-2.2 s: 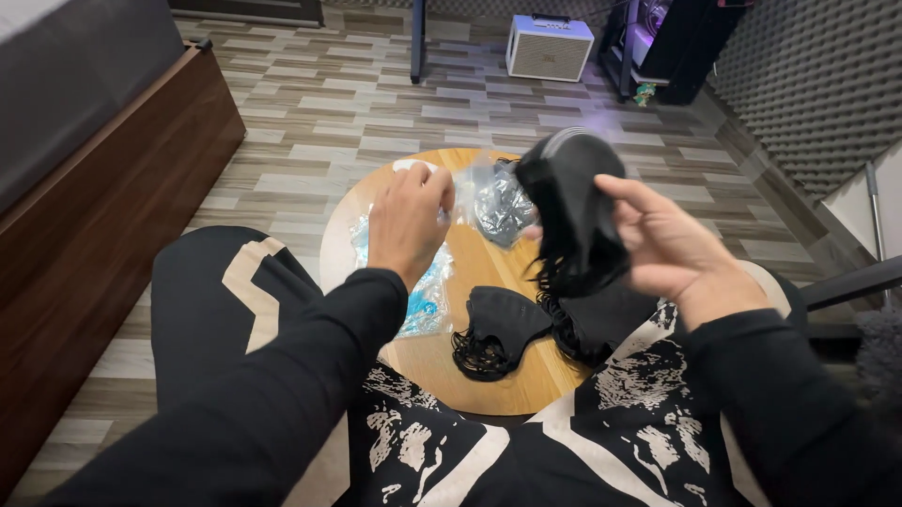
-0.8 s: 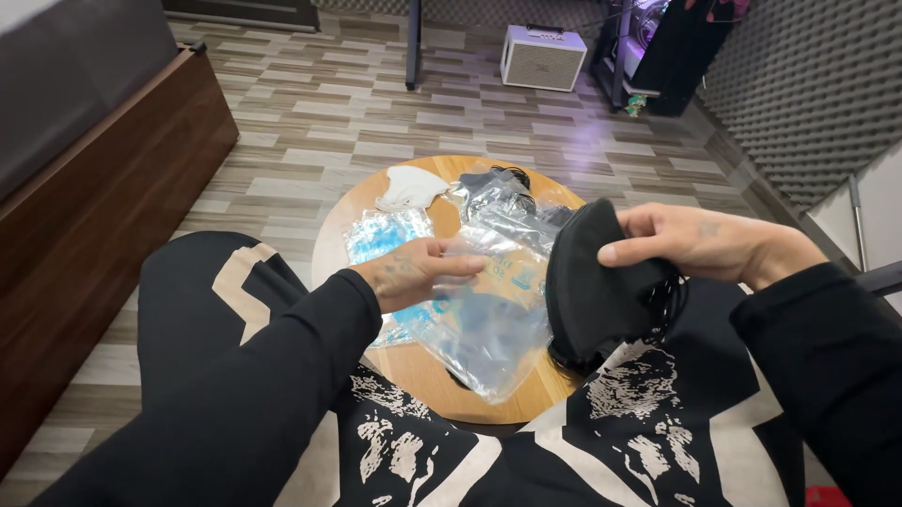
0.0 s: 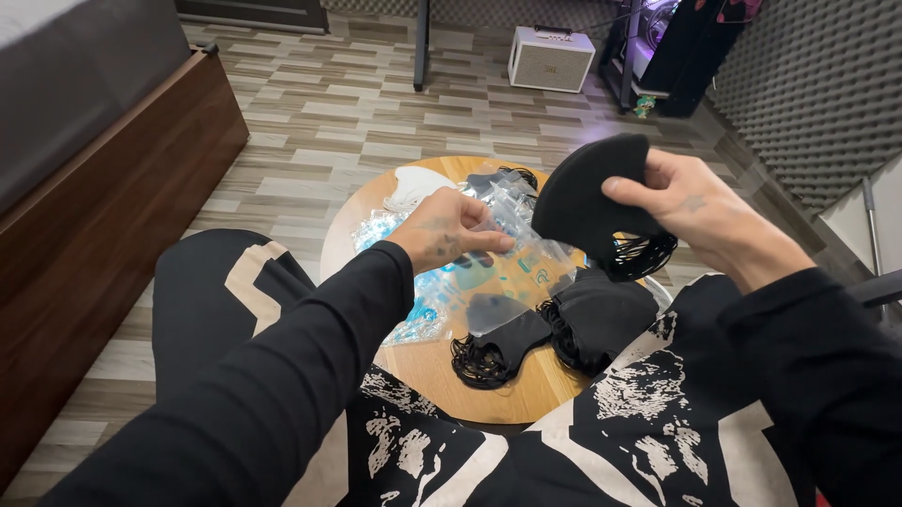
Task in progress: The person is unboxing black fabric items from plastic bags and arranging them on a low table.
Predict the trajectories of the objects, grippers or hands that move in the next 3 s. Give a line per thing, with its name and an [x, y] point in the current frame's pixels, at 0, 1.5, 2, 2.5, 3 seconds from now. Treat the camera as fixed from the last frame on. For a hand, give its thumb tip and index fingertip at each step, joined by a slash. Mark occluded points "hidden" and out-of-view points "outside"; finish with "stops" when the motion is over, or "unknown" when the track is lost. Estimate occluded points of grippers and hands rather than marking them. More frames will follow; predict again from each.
small stack of black face masks: [599, 201] [527, 266] [513, 267] [461, 228] [538, 262]
clear plastic bag: [505, 268] [501, 265] [527, 267] [458, 222] [536, 253]
left hand: [516, 245]/[476, 247] [499, 234]/[470, 223] [530, 245]/[509, 243] [472, 210]/[447, 223] [515, 232]/[498, 228]
right hand: [608, 182]/[595, 173] [549, 263]/[536, 264] [523, 257]/[530, 269] [554, 280]/[549, 290] [556, 234]/[559, 232]

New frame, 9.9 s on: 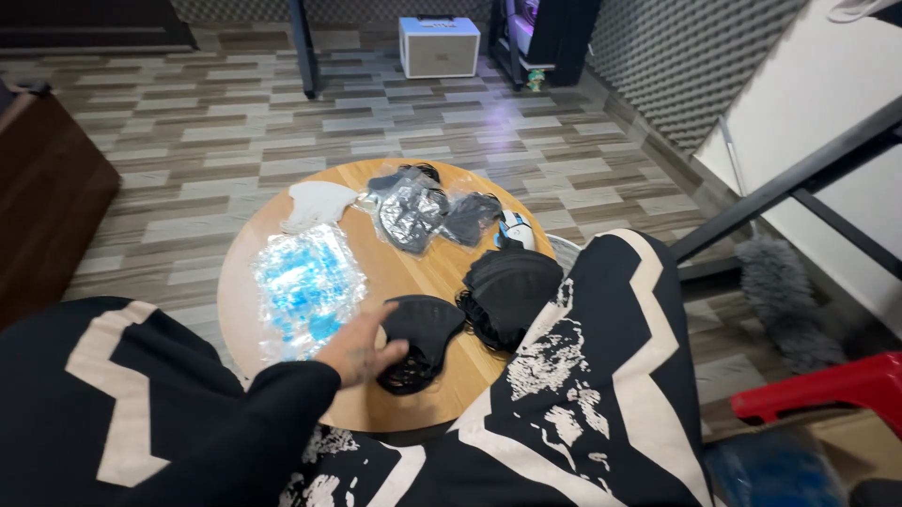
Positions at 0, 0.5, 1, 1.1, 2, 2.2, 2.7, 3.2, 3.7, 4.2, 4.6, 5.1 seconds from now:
thick stack of black face masks: hidden hidden [401, 288] [395, 280] [375, 277] [380, 299] [395, 324] [399, 324] [410, 324] [397, 333] [403, 326] [402, 319]
left hand: [408, 347]/[397, 304] [419, 174]/[434, 178] [381, 256]/[383, 237] [369, 254]/[381, 245] [387, 231]/[372, 240] [387, 251]/[367, 269] [396, 286]/[342, 312] [396, 282]/[340, 321] [390, 284]/[329, 319] [362, 293]/[290, 285] [327, 310]/[324, 295] [326, 291]/[324, 282]

